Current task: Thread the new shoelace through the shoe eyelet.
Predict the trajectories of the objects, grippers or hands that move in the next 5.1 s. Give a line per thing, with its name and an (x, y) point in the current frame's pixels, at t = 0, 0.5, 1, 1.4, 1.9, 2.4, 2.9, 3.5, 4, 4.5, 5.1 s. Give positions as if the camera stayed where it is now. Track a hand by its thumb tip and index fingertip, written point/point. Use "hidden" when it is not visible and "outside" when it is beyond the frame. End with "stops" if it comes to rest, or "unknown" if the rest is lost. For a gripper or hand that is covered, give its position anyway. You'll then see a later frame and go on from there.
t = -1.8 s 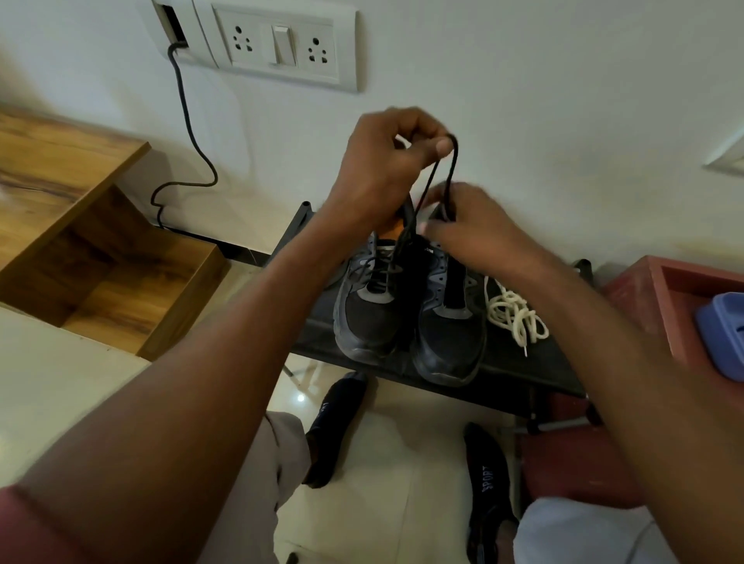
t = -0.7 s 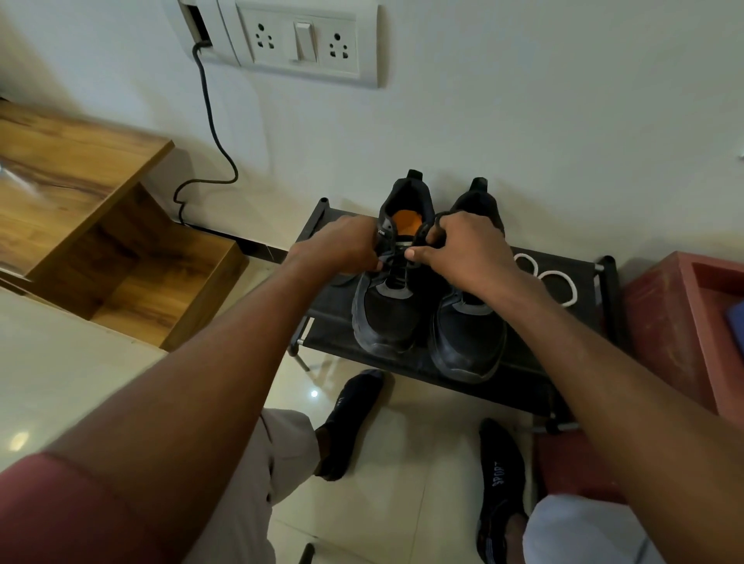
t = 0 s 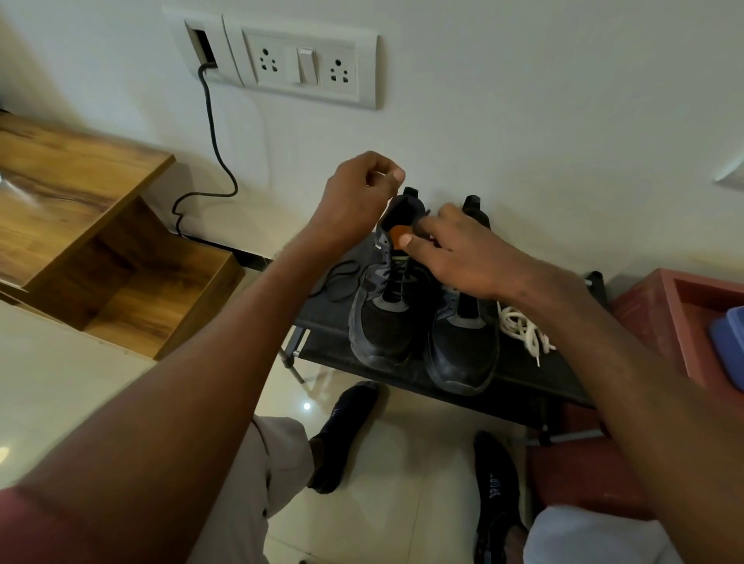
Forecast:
black shoelace: (395, 247) (403, 251) (391, 257) (391, 250) (391, 251) (392, 255) (380, 208) (380, 203) (389, 247) (365, 233) (381, 261)
left hand: (396, 174)/(395, 182) (388, 202)/(392, 209) (371, 252)/(396, 238) (365, 252)/(388, 237) (365, 254)/(382, 232) (383, 256)/(376, 253) (365, 155)/(362, 156) (379, 120)/(396, 123) (390, 239)/(386, 240) (357, 202)/(348, 213) (379, 218)/(374, 223)
right hand: (403, 240)/(417, 257) (467, 210)/(442, 194) (402, 247)/(391, 239) (400, 245)/(403, 243) (395, 248)/(397, 244) (402, 251)/(392, 248) (385, 223)/(389, 219) (383, 233)/(382, 222) (390, 203)/(390, 201) (368, 260)/(368, 258) (400, 267)/(403, 266)

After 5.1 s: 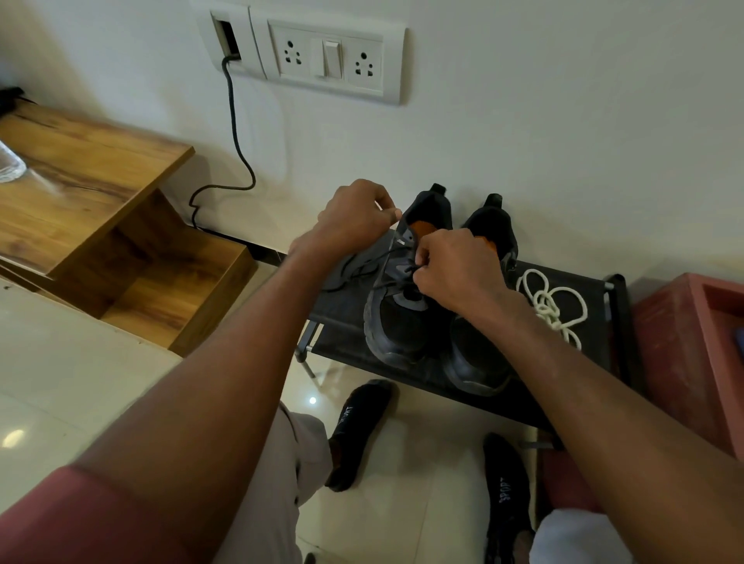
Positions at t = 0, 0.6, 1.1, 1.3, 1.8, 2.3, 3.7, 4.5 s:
black shoelace: (401, 258) (396, 256) (466, 184) (428, 256) (432, 231) (414, 251) (424, 257) (426, 262)
left hand: (401, 215)/(395, 220) (395, 214)/(402, 221) (453, 170)/(447, 220) (388, 255)/(365, 270) (427, 229)/(415, 252) (415, 233)/(410, 240) (420, 249)/(424, 254) (425, 244)/(428, 257)
right hand: (420, 264)/(423, 263) (402, 273)/(417, 281) (527, 158)/(511, 176) (524, 188)/(511, 208) (474, 215)/(465, 213) (450, 235)/(435, 218) (453, 260)/(432, 236) (443, 257)/(449, 256)

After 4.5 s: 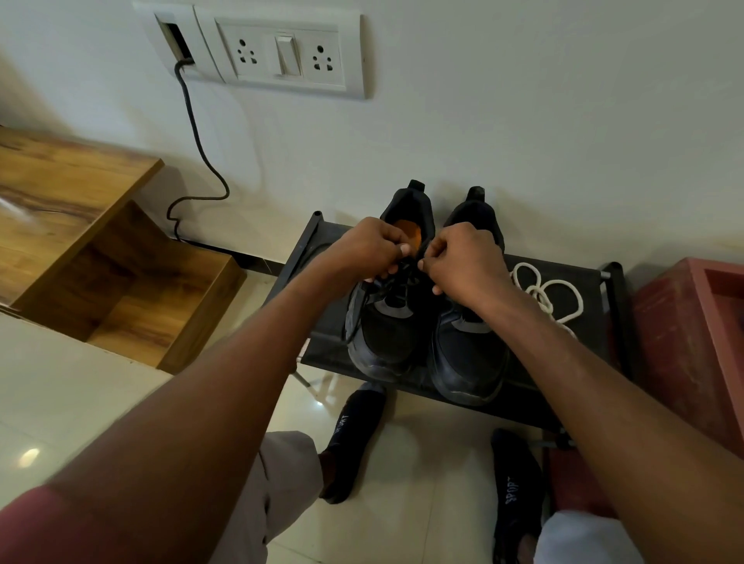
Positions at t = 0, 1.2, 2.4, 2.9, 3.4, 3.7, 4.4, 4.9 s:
black shoelace: (405, 265) (428, 234) (417, 253) (394, 243) (391, 244) (400, 230) (389, 244) (386, 247)
left hand: (402, 247)/(407, 259) (428, 257)/(427, 255) (389, 259)/(375, 237) (392, 208)/(402, 202) (404, 188)/(401, 184) (400, 185)/(403, 189) (358, 230)/(393, 223) (361, 247)/(385, 236)
right hand: (423, 258)/(428, 258) (478, 167)/(469, 180) (518, 146)/(487, 164) (419, 211)/(403, 227) (415, 231)/(421, 199) (411, 217)/(411, 210) (397, 228)/(393, 221) (394, 238)/(388, 233)

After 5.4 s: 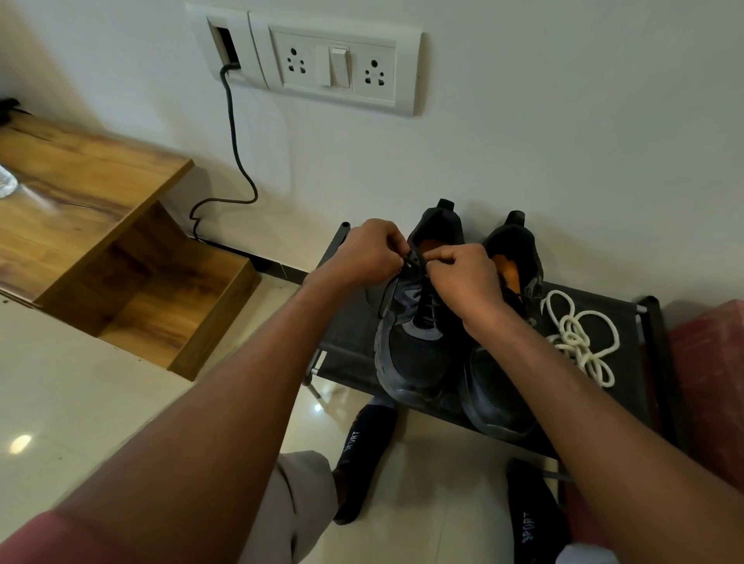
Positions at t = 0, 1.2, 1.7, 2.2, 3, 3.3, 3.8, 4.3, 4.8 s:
black shoelace: (417, 266) (421, 233) (422, 233) (386, 251) (418, 269) (439, 259) (443, 267) (433, 267) (435, 273)
left hand: (396, 263)/(404, 255) (397, 152)/(398, 149) (427, 180)/(433, 197) (349, 212)/(364, 205) (425, 214)/(432, 210) (469, 198)/(468, 235) (441, 249)/(435, 228) (430, 257)/(424, 247) (446, 247)/(442, 250)
right hand: (435, 261)/(423, 252) (416, 237)/(420, 230) (427, 228)/(424, 206) (398, 273)/(392, 274) (434, 258)/(437, 258) (488, 200)/(479, 211) (469, 233)/(462, 229) (469, 247)/(457, 240) (464, 244)/(457, 232)

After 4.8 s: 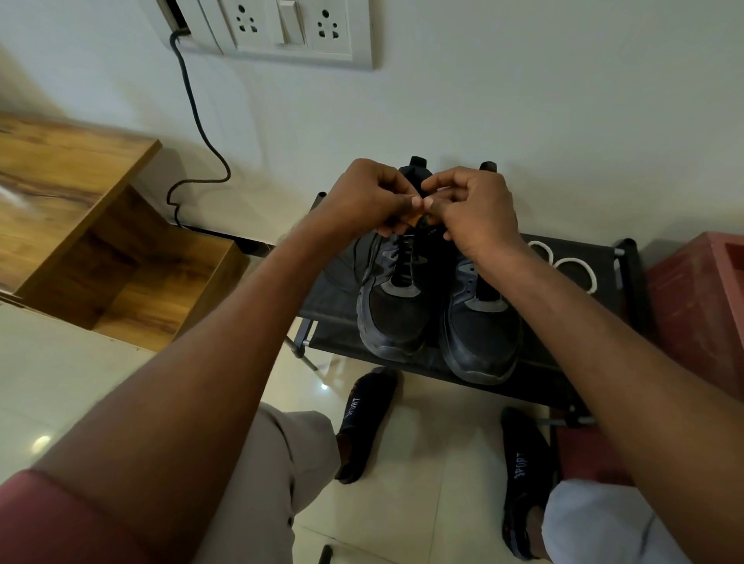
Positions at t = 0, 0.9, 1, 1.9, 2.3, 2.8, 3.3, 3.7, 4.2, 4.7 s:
black shoelace: (407, 230) (414, 232) (413, 233) (420, 232) (443, 195) (454, 184) (419, 229) (408, 234) (410, 231) (403, 224)
left hand: (415, 203)/(412, 206) (409, 220)/(412, 219) (411, 220)/(414, 219) (427, 199)/(419, 222) (448, 219)/(444, 214) (495, 136)/(488, 140) (394, 237)/(383, 218) (380, 233)/(376, 230) (378, 225)/(371, 230) (404, 142)/(396, 178)
right hand: (433, 198)/(426, 186) (443, 229)/(423, 210) (441, 229)/(424, 210) (432, 226)/(436, 228) (515, 114)/(505, 116) (436, 184)/(436, 199) (488, 220)/(510, 179) (443, 222)/(445, 221) (442, 220)/(456, 226) (428, 152)/(431, 185)

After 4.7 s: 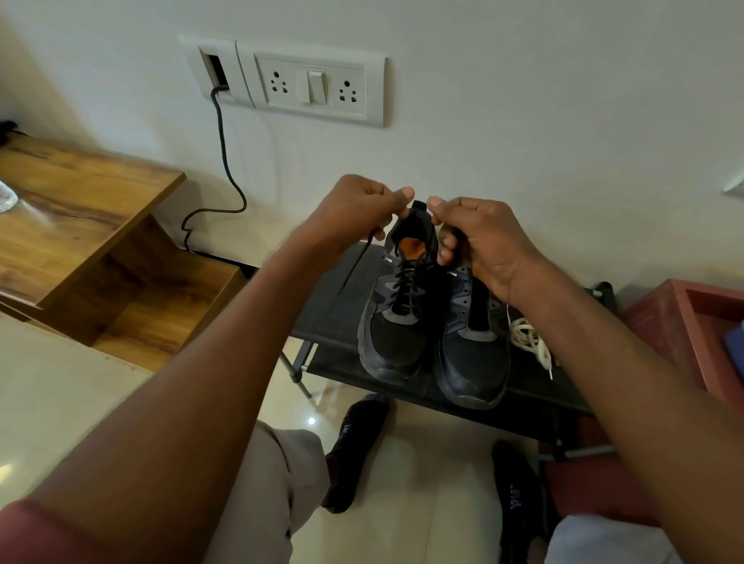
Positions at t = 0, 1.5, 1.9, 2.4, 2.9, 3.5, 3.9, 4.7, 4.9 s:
black shoelace: (406, 258) (442, 161) (448, 129) (430, 178) (406, 267) (408, 268) (402, 272) (407, 279) (407, 279)
left hand: (409, 189)/(401, 219) (446, 53)/(437, 35) outside (386, 27)/(401, 10) (391, 258)/(378, 264) (389, 259)/(383, 260) (381, 269)/(375, 266) (395, 272)/(394, 274) (393, 269)/(390, 274)
right hand: (429, 199)/(431, 226) (499, 41)/(490, 41) outside (509, 60)/(502, 23) (440, 264)/(428, 260) (439, 274)/(429, 269) (415, 276)/(421, 279) (418, 284)/(422, 274) (418, 282)/(421, 277)

